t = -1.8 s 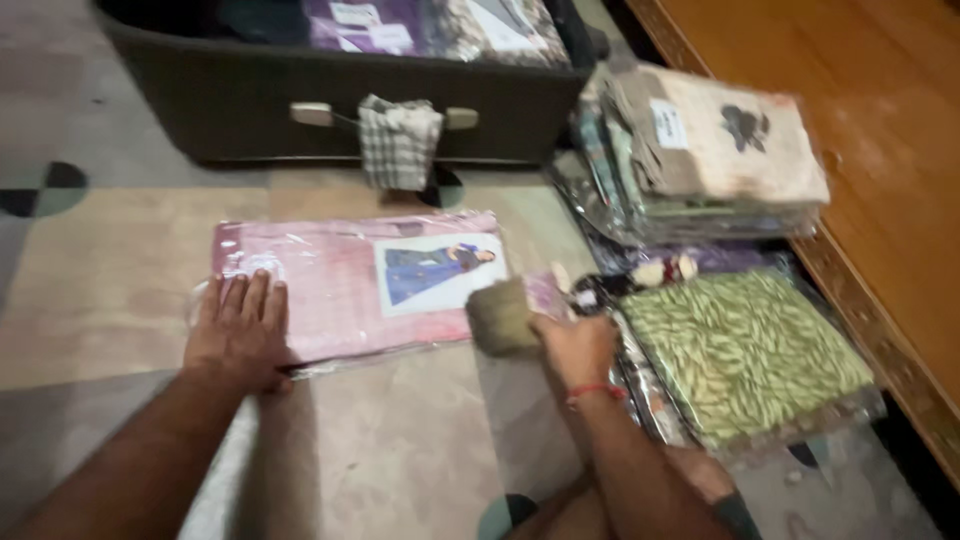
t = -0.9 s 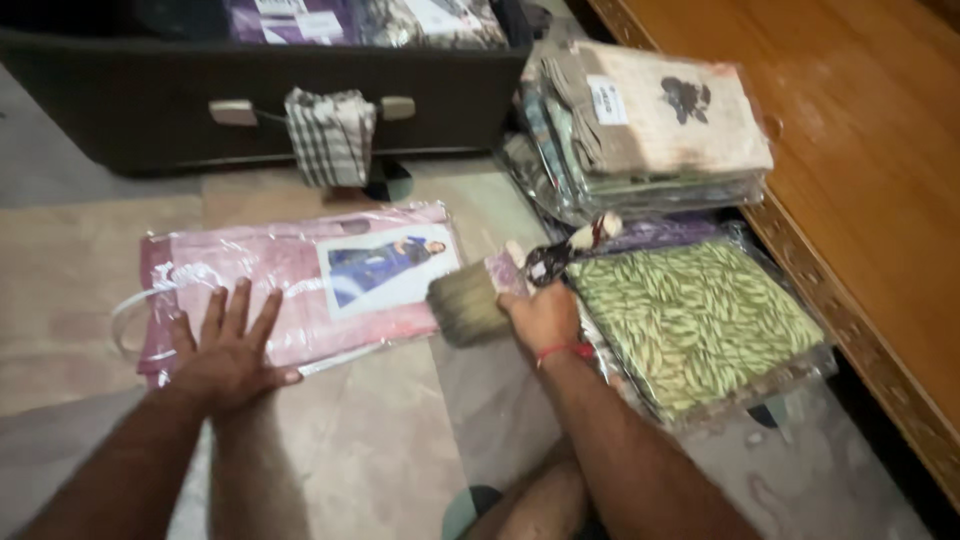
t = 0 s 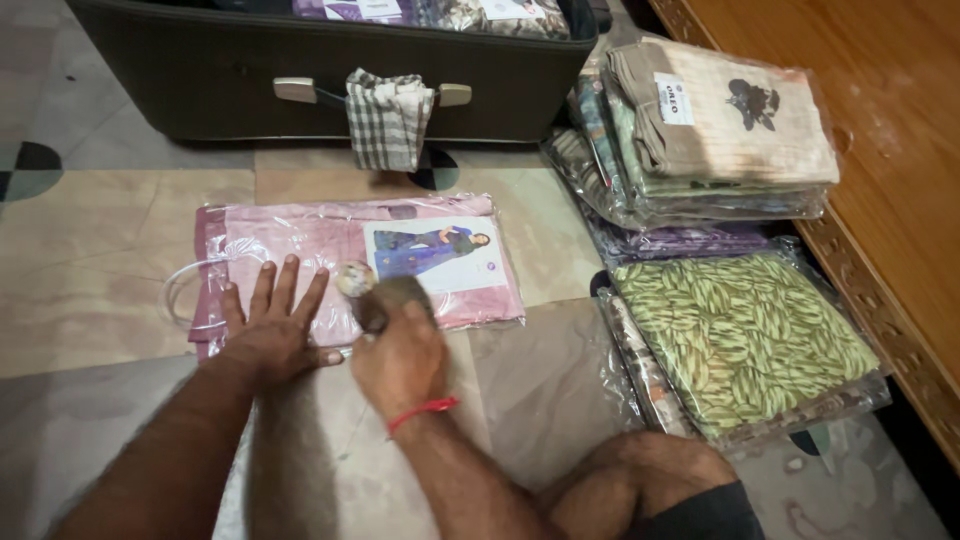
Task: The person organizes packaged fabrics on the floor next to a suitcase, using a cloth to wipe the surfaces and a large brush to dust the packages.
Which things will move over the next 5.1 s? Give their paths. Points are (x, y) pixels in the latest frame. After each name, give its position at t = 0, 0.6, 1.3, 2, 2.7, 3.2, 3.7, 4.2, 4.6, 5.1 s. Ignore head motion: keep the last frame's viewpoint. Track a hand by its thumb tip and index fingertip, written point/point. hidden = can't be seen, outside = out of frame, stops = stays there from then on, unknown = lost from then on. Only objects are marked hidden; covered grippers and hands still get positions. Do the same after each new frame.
large paint brush: (384, 300) (491, 297) (461, 270) (383, 176) (510, 146) (357, 172) (249, 203) (296, 170) (255, 184) (116, 173)
left hand: (334, 358)/(321, 277) (338, 358)/(320, 269) (340, 357)/(320, 265) (340, 360)/(320, 267) (340, 360)/(320, 268) (343, 334)/(304, 250) (284, 208)/(257, 204) (314, 177)/(311, 184) (265, 189)/(249, 196) (134, 172)/(125, 174)
right hand: (368, 334)/(383, 309) (472, 313)/(489, 325) (444, 282)/(454, 284) (368, 197)/(386, 210) (491, 161)/(532, 173) (332, 203)/(362, 190) (317, 303)/(316, 224) (359, 305)/(402, 208) unknown

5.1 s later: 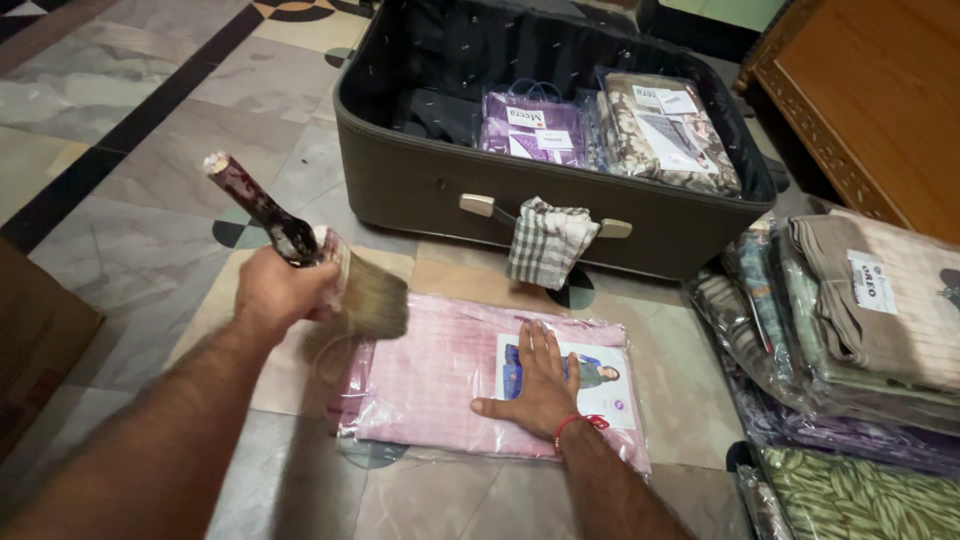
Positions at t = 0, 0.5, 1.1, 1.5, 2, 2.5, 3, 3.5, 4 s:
large paint brush: (321, 261) (338, 264) (335, 273) (322, 323) (400, 357) (288, 352) (408, 410) (295, 389) (360, 340)
left hand: (334, 263)/(326, 261) (349, 270)/(340, 275) (352, 279)/(352, 282) (333, 331)/(325, 340) (403, 367)/(395, 376) (289, 362)/(274, 356) (412, 415)/(400, 421) (305, 402)/(282, 418) (357, 358)/(340, 360)

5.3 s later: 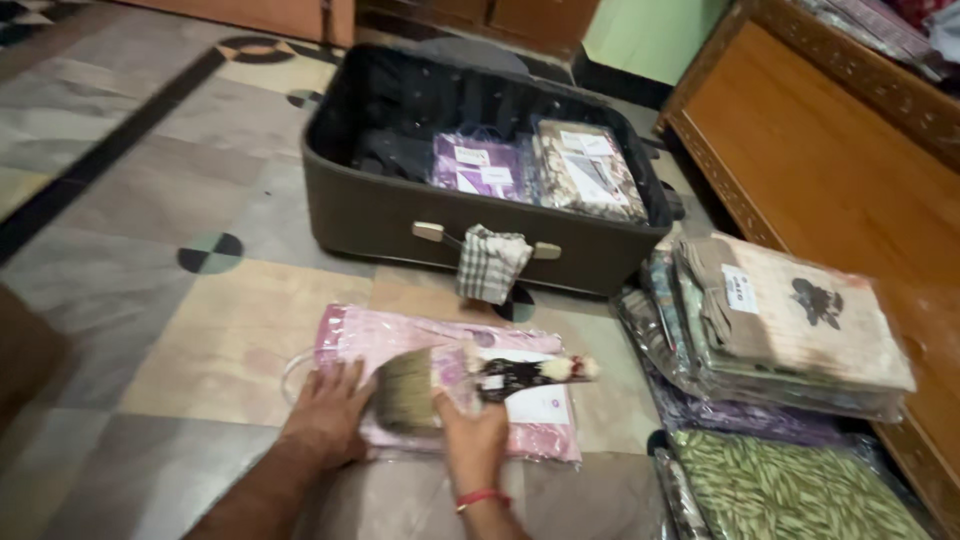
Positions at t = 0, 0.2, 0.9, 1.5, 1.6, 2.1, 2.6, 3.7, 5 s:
large paint brush: (468, 381) (467, 397) (646, 425) (428, 254) (404, 248) (403, 234) (402, 226) (363, 273) (382, 262)
left hand: (369, 449)/(371, 373) (374, 463)/(377, 375) (368, 468)/(376, 376) (371, 461)/(374, 378) (372, 455)/(374, 376) (367, 469)/(373, 376) stops
right hand: (435, 389)/(464, 380) (447, 409)/(471, 424) (628, 441)/(657, 461) (427, 270)/(438, 252) (406, 263)/(416, 246) (401, 250)/(417, 225) (407, 243)/(432, 216) (377, 257)/(365, 247) (518, 260)/(524, 252)

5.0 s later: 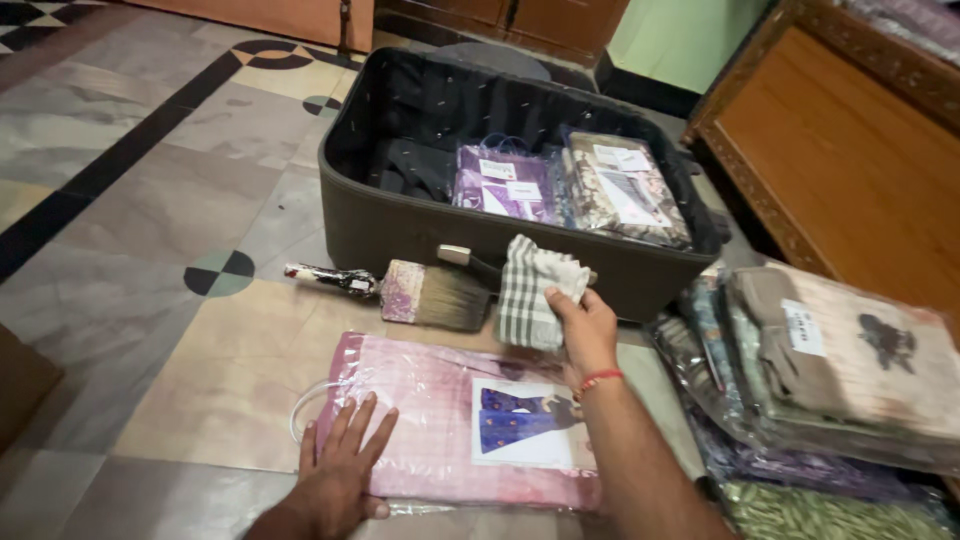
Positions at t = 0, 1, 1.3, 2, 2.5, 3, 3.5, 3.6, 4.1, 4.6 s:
green and white checked cloth: (537, 297) (498, 412) (494, 410) (498, 388) (467, 402) (470, 414) (489, 438) (485, 435) (494, 435) (518, 458)
left hand: (383, 519)/(392, 413) (500, 457)/(464, 381) (435, 396)/(442, 368) (432, 376)/(413, 347) (441, 365)/(408, 348) (477, 399)/(412, 344) (462, 401)/(457, 375) (455, 397)/(459, 373) (417, 351)/(451, 378) (442, 405)/(458, 402)
right hand: (553, 292)/(559, 282) (527, 425)/(497, 394) (528, 434)/(565, 372) (546, 398)/(556, 364) (485, 381)/(498, 353) (477, 424)/(476, 385) (508, 422)/(514, 382) (551, 413)/(532, 378) (517, 409)/(503, 372) (560, 420)/(551, 408)

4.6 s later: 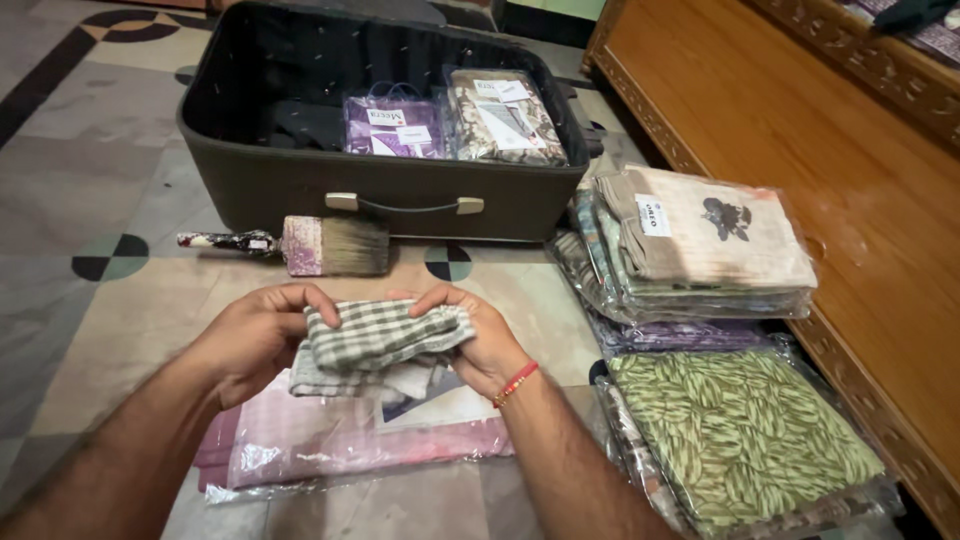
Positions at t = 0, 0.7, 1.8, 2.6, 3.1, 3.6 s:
green and white checked cloth: (381, 345) (375, 406) (341, 330) (343, 335) (464, 328) (364, 331)
left hand: (323, 323)/(336, 317) (305, 391)/(325, 389) (318, 435)/(308, 362) (308, 443)/(316, 332) unknown
right hand: (426, 314)/(417, 305) (446, 388)/(424, 380) (329, 348)/(343, 306) (330, 359)/(353, 318) (454, 345)/(470, 312) (350, 351)/(373, 319)

